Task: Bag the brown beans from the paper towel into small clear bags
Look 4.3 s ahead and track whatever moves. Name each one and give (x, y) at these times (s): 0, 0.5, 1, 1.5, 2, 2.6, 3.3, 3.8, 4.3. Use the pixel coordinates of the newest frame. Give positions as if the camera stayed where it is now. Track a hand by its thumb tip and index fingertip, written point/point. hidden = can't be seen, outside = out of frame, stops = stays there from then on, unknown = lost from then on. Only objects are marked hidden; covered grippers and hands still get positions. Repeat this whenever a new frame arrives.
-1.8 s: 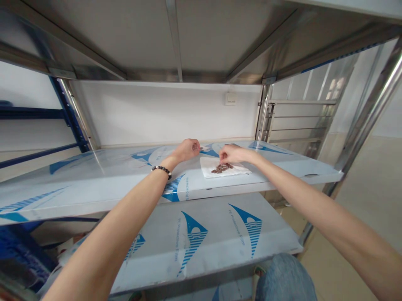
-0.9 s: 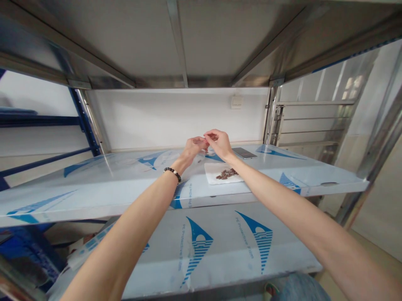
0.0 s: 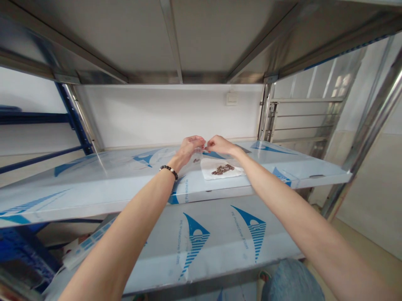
small clear plastic bag: (197, 156) (199, 156) (200, 156) (195, 144) (197, 150) (196, 152) stops
left hand: (206, 144)/(204, 143) (208, 144)/(206, 144) (209, 145)/(207, 145) (204, 133)/(201, 133) (207, 141)/(205, 140) (208, 144)/(207, 144) stops
right hand: (207, 151)/(210, 153) (219, 170)/(218, 169) (219, 170)/(218, 169) (219, 164)/(219, 162) (213, 123)/(218, 122) (200, 140)/(202, 139) (217, 158)/(219, 154) (216, 171)/(215, 166) (216, 174)/(213, 166)

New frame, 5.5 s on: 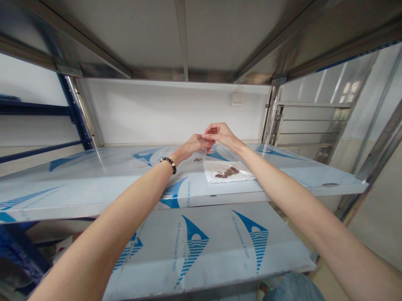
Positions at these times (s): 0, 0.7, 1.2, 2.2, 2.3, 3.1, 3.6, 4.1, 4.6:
left hand: (214, 146)/(212, 146) (207, 137)/(205, 137) (209, 134)/(208, 135) (212, 143)/(210, 146) (212, 143)/(211, 146) (212, 146)/(211, 148) (211, 148)/(211, 149) (212, 147)/(211, 148) (212, 146)/(213, 142)
right hand: (200, 137)/(207, 137) (218, 166)/(218, 165) (221, 174)/(220, 174) (200, 134)/(202, 134) (200, 134)/(202, 135) (196, 138)/(198, 139) (198, 139)/(199, 139) (197, 136)/(199, 137) (197, 137)/(203, 143)

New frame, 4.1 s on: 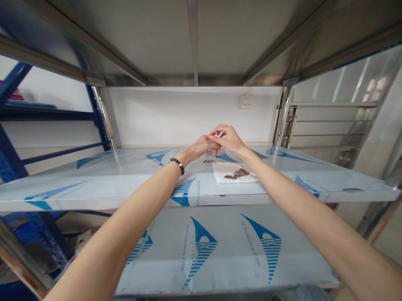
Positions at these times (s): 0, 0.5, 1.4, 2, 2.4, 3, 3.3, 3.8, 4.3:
small clear plastic bag: (210, 156) (211, 154) (215, 141) (213, 143) (213, 143) (212, 144) (213, 148) stops
left hand: (221, 148)/(220, 148) (221, 146)/(221, 143) (220, 149)/(218, 150) (214, 136)/(214, 142) (211, 132)/(208, 140) (212, 133)/(210, 139) (213, 135)/(212, 140) stops
right hand: (207, 137)/(208, 138) (207, 138)/(212, 144) (218, 129)/(220, 127) (216, 131)/(221, 139) (216, 132)/(219, 139) (213, 134)/(217, 141) (211, 136)/(215, 142) stops

